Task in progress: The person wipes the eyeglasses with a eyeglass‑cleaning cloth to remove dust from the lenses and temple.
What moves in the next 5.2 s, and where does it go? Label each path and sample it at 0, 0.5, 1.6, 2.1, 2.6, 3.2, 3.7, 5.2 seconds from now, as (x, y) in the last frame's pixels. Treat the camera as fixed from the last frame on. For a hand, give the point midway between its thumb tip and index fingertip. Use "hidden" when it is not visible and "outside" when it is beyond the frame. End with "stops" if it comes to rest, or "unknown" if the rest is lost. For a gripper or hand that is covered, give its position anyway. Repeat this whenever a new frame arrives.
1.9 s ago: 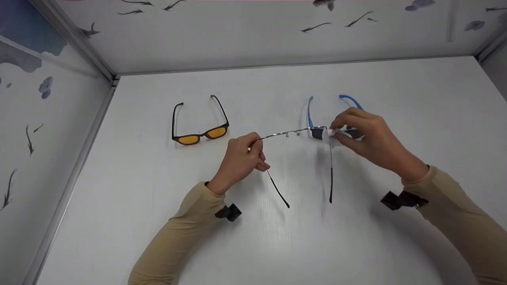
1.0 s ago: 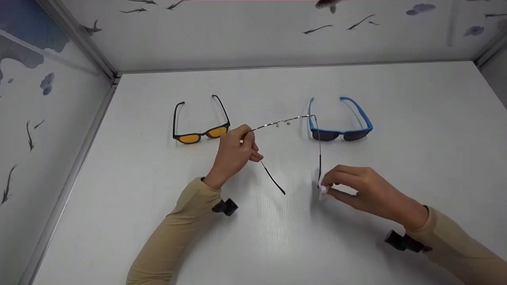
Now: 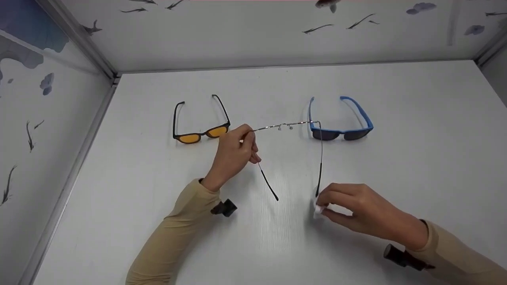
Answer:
silver wire-frame eyeglasses: (285, 125) (287, 127) (293, 132) (297, 141) (293, 136) (291, 135) (297, 142) (298, 137)
white cleaning cloth: (318, 210) (302, 215) (324, 169) (325, 158) (318, 193) (321, 186) (324, 164) (295, 206)
left hand: (260, 141) (261, 142) (266, 148) (270, 153) (266, 149) (265, 150) (271, 155) (273, 155)
right hand: (322, 212) (317, 218) (336, 164) (335, 151) (332, 195) (335, 180) (337, 159) (304, 201)

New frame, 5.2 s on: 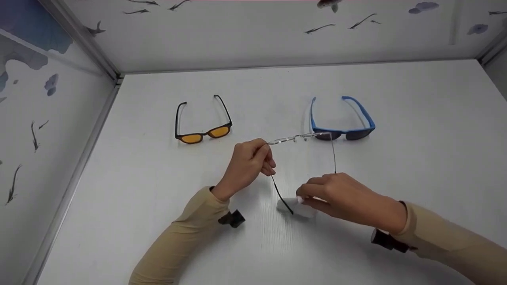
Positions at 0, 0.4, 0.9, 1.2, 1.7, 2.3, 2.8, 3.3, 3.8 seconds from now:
silver wire-frame eyeglasses: (299, 137) (306, 143) (307, 144) (311, 138) (300, 133) (303, 137) (304, 141) (306, 138) (311, 137)
white cleaning cloth: (296, 206) (287, 190) (286, 171) (284, 168) (287, 168) (284, 164) (282, 184) (282, 186) (284, 173)
left hand: (275, 155) (281, 159) (284, 158) (288, 157) (282, 164) (283, 170) (278, 163) (279, 162) (283, 162)
right hand: (305, 201) (297, 184) (292, 164) (289, 159) (289, 160) (289, 158) (289, 182) (291, 179) (289, 163)

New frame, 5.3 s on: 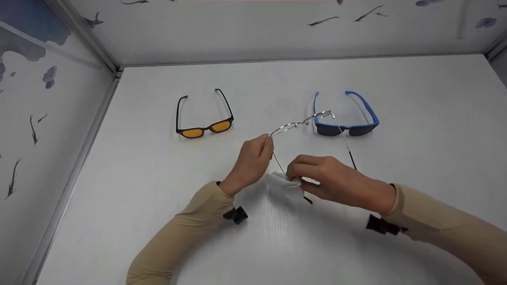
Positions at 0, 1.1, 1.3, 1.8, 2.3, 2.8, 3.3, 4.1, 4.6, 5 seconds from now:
silver wire-frame eyeglasses: (302, 123) (305, 120) (305, 121) (316, 130) (315, 125) (298, 103) (279, 77) (286, 96) (279, 118) (280, 123)
white cleaning cloth: (284, 184) (300, 199) (304, 200) (292, 173) (298, 172) (336, 182) (359, 172) (355, 174) (348, 172) (351, 167)
left hand: (275, 147) (277, 149) (277, 149) (287, 152) (285, 151) (267, 134) (251, 104) (252, 101) (249, 112) (252, 119)
right hand: (298, 183) (303, 189) (311, 193) (299, 160) (317, 166) (356, 177) (375, 166) (369, 167) (361, 165) (363, 160)

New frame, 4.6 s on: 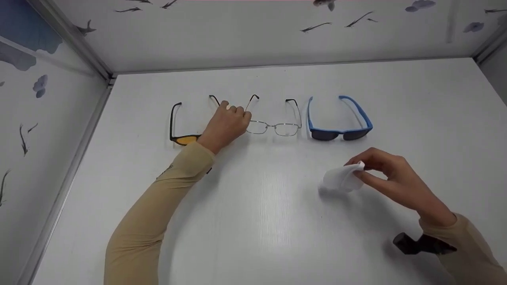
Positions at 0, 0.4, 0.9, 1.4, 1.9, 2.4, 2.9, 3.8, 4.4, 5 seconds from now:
silver wire-frame eyeglasses: (271, 126) (273, 130) (279, 132) stops
white cleaning cloth: (343, 177) (345, 172) (349, 162) (349, 146) (356, 146) (358, 146) (366, 144) (362, 149) (331, 146) (307, 161)
blue-framed sunglasses: (341, 132) (341, 132) (341, 132) (341, 132) (343, 132) (347, 133) (356, 120) (311, 124) (321, 129) (310, 126)
left hand: (243, 118) (247, 125) (251, 123) (309, 126) (316, 130) (321, 136) (324, 133) (295, 153) (308, 170) (306, 166)
right hand: (356, 170) (357, 165) (362, 152) (361, 138) (367, 137) (369, 137) (379, 134) (372, 138) (332, 138) (310, 165)

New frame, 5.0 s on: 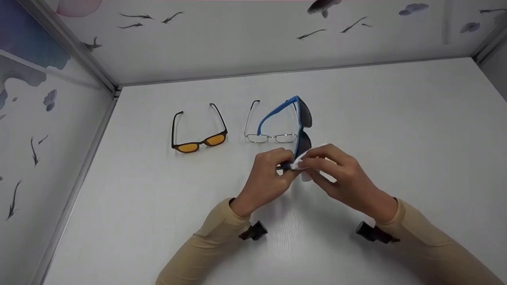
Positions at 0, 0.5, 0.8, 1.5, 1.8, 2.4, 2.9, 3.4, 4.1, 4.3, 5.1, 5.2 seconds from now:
white cleaning cloth: (303, 164) (318, 149) (311, 150) (315, 151) (312, 171) (310, 169) (326, 166) (335, 135) (332, 151) (331, 143) (333, 135) (327, 141)
blue-framed sunglasses: (302, 130) (306, 133) (301, 134) (308, 140) (301, 138) (305, 144) (306, 149) (318, 165) (311, 162) (315, 167) (311, 155) (310, 151)
left hand: (303, 169) (300, 174) (309, 176) (306, 181) (300, 180) (301, 185) (297, 190) (299, 202) (297, 203) (299, 206) (298, 195) (297, 192)
right hand: (306, 169) (318, 145) (310, 150) (314, 153) (311, 173) (312, 171) (331, 160) (336, 126) (331, 147) (331, 137) (329, 139) (324, 145)

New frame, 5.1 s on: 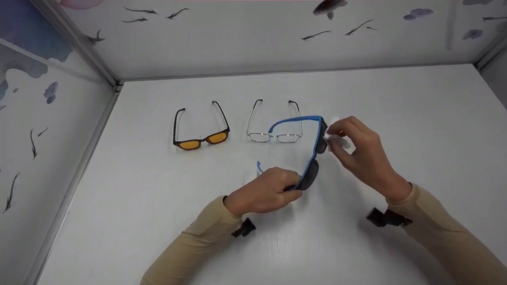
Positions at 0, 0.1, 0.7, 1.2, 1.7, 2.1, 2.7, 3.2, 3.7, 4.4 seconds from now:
white cleaning cloth: (336, 136) (331, 142) (340, 137) (338, 155) (330, 156) (334, 171) (334, 164) (322, 171) (319, 162) (311, 164)
blue-framed sunglasses: (315, 155) (314, 152) (319, 162) (317, 163) (316, 163) (318, 153) (320, 146) (322, 140) (306, 128) (292, 120)
left hand: (300, 195) (299, 192) (303, 202) (303, 202) (303, 202) (308, 195) (317, 183) (299, 166) (288, 159) (281, 149)
right hand: (333, 140) (328, 146) (333, 135) (333, 151) (324, 160) (330, 168) (332, 165) (328, 164) (330, 163) (321, 162)

